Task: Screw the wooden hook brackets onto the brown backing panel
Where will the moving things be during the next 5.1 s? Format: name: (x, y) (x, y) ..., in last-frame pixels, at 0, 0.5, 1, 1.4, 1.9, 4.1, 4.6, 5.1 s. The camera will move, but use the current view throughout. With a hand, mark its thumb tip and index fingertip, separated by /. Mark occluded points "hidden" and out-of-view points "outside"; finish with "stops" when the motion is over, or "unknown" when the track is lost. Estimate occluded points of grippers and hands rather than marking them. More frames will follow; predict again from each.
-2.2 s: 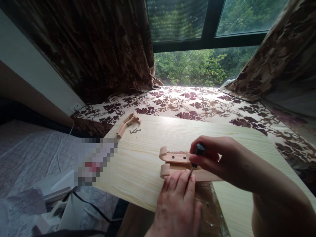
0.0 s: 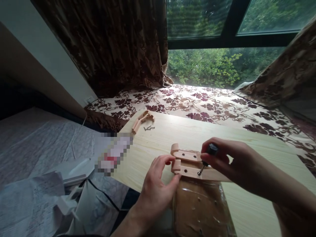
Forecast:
left hand: (173, 172)/(175, 160) (177, 168)/(180, 159) (178, 197)/(187, 184) (205, 206)/(203, 177) (212, 204)/(204, 177) unknown
right hand: (202, 158)/(205, 160) (204, 157)/(206, 160) (206, 159)/(207, 161) (207, 160)/(209, 164) (209, 158)/(212, 163) (205, 154)/(210, 162) (204, 154)/(209, 159) (206, 154)/(210, 159)

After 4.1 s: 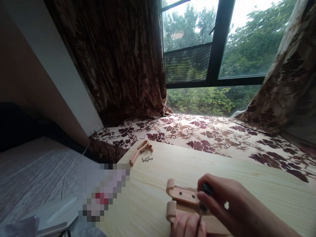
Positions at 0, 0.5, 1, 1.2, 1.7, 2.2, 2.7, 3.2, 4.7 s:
black-handled screwdriver: (205, 196) (208, 194) (207, 193) (208, 198) (209, 199) (210, 202) (212, 201) (208, 195) (207, 194)
right hand: (200, 193)/(206, 204) (199, 194)/(206, 201) (201, 193)/(207, 200) (204, 200)/(202, 197) (204, 202)/(203, 203) (203, 205)/(201, 200) (207, 205)/(206, 204) (202, 197)/(205, 201) (203, 199)/(203, 196)

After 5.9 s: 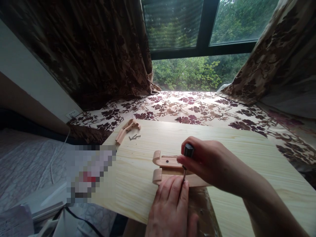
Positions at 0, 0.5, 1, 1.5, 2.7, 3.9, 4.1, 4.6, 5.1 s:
black-handled screwdriver: (188, 157) (188, 158) (188, 163) (191, 161) (188, 160) (190, 158) (192, 166) (190, 162) (190, 163)
right hand: (179, 161)/(189, 163) (180, 162)/(187, 163) (183, 169)/(180, 163) (186, 163)/(185, 161) (183, 165)/(184, 161) (184, 162)/(188, 162) (184, 172)/(182, 169) (185, 168)/(186, 164) (182, 169)/(186, 167)

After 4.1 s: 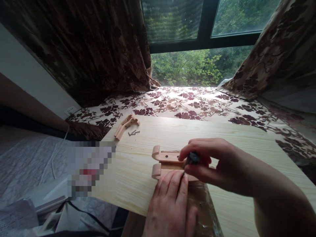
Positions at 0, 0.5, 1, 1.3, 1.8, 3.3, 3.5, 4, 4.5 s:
right hand: (183, 167)/(181, 163) (184, 163)/(185, 158) (182, 164)/(186, 162) (183, 162)/(183, 159) (185, 163)/(186, 162) (192, 166)/(194, 169) (194, 168)/(195, 169) (195, 165)/(200, 171) (195, 166)/(201, 174)

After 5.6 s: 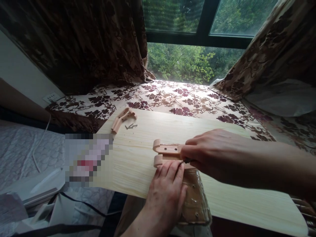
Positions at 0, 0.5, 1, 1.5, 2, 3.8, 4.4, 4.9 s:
black-handled screwdriver: (189, 159) (190, 155) (190, 154) (189, 154) (212, 172) (211, 164) (199, 157) (188, 156)
left hand: (184, 183)/(185, 165) (185, 182)/(184, 164) (184, 182)/(184, 164) (183, 183)/(184, 164) (179, 187)/(184, 165) (172, 186)/(181, 168) (178, 187)/(182, 166) (178, 187)/(183, 166)
right hand: (192, 161)/(194, 168) (195, 158)/(197, 163) (195, 157)/(197, 162) (193, 155)/(198, 162) (214, 177)/(206, 167) (209, 169)/(207, 169) (196, 159)/(198, 163) (195, 160)/(193, 168)

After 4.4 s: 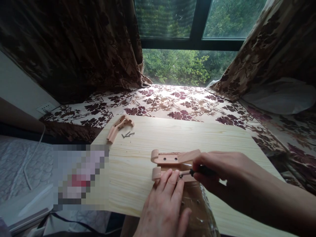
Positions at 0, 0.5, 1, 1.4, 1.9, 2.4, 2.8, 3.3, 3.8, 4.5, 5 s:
black-handled screwdriver: (202, 171) (190, 171) (188, 166) (190, 163) (188, 165) (188, 166) (188, 167) (189, 167) (191, 167) stops
left hand: (181, 205)/(184, 179) (182, 204)/(186, 179) (181, 204)/(185, 178) (182, 203)/(185, 178) (187, 202)/(185, 177) (186, 202)/(185, 177) (183, 201)/(185, 177) (181, 202)/(185, 178) (181, 204)/(185, 176) (183, 201)/(185, 177) (187, 201)/(186, 177)
right hand: (200, 174)/(202, 179) (198, 176)/(196, 186) (191, 171)/(189, 176) (195, 168)/(192, 169) (195, 168)/(199, 175) (191, 170)/(197, 176) (193, 169)/(200, 176) (193, 170)/(201, 177) (195, 169)/(208, 176) (191, 176)/(194, 178) (192, 173)/(201, 178)

